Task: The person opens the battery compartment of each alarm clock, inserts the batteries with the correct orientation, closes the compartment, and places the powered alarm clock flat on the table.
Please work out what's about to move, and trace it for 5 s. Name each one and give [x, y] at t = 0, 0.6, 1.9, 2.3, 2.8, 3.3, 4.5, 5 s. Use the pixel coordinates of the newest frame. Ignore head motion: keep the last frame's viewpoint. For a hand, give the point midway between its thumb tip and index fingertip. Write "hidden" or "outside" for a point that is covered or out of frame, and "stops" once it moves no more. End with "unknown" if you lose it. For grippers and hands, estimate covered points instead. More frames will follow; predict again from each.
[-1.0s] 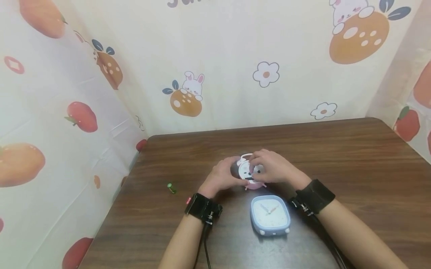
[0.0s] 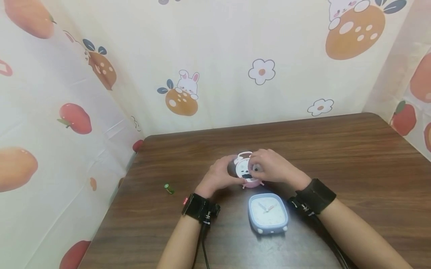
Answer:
white battery cover: [252, 171] [256, 163] [274, 153] [280, 154] [286, 158] [287, 161] stops
right hand: [251, 173] [256, 167] [277, 154] [284, 154] [291, 158] [293, 162] [290, 164] [274, 164]

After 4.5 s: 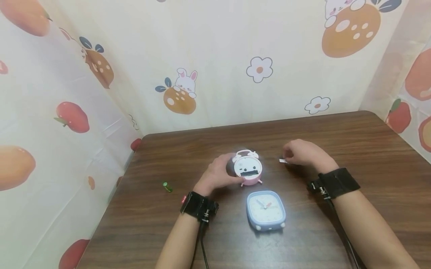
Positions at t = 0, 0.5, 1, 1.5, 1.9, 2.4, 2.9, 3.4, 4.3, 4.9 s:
green battery: [168, 187] [168, 187] [168, 187] [168, 187] [168, 187] [168, 187] [168, 187] [169, 187] [170, 186] [182, 172]
left hand: [242, 167] [239, 165] [232, 162] [224, 155] [208, 150] [180, 156] [162, 173] [167, 185] [168, 187] [182, 173]
right hand: [288, 161] [272, 161] [260, 166] stops

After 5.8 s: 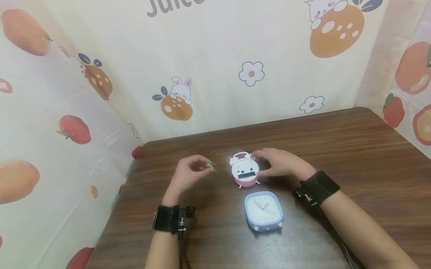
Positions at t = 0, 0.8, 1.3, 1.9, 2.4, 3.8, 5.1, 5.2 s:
green battery: [211, 167] [236, 167] [243, 167] [245, 172] stops
left hand: [211, 168] [238, 168] [246, 167] [248, 174] [246, 176] [241, 174] stops
right hand: [255, 168] [254, 168] [254, 168] [254, 167] [254, 168] [255, 167] [242, 182] [241, 182]

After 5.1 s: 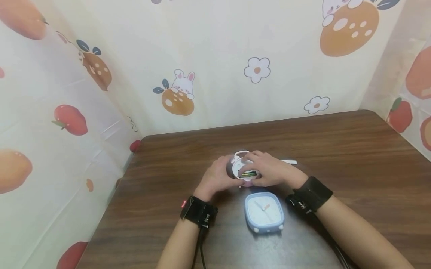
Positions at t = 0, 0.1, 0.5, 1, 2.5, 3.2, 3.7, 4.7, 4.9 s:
right hand: [243, 182] [243, 181] [243, 182] [243, 180] [242, 174] [257, 162] [273, 154] [290, 157] [290, 162]

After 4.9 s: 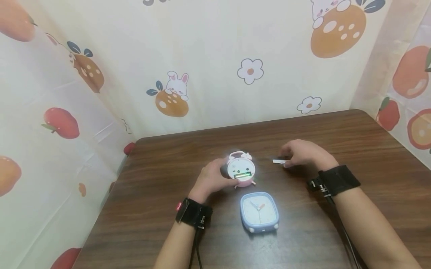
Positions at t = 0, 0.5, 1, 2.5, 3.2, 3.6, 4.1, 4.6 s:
white battery cover: [279, 161] [278, 161] [277, 160] [271, 151] [257, 160] [248, 164] [241, 175] [238, 176]
right hand: [284, 162] [284, 163] [284, 162] [275, 152] [257, 161] [249, 169] [244, 175] [244, 176]

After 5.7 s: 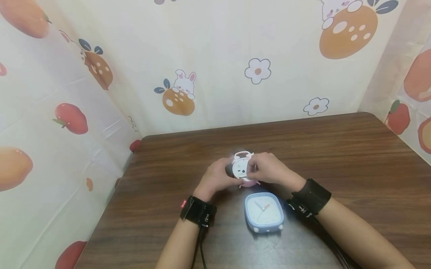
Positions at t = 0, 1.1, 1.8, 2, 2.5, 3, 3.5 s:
right hand: [249, 177] [248, 163] [248, 162] [249, 162] [249, 162] [249, 163] [252, 167]

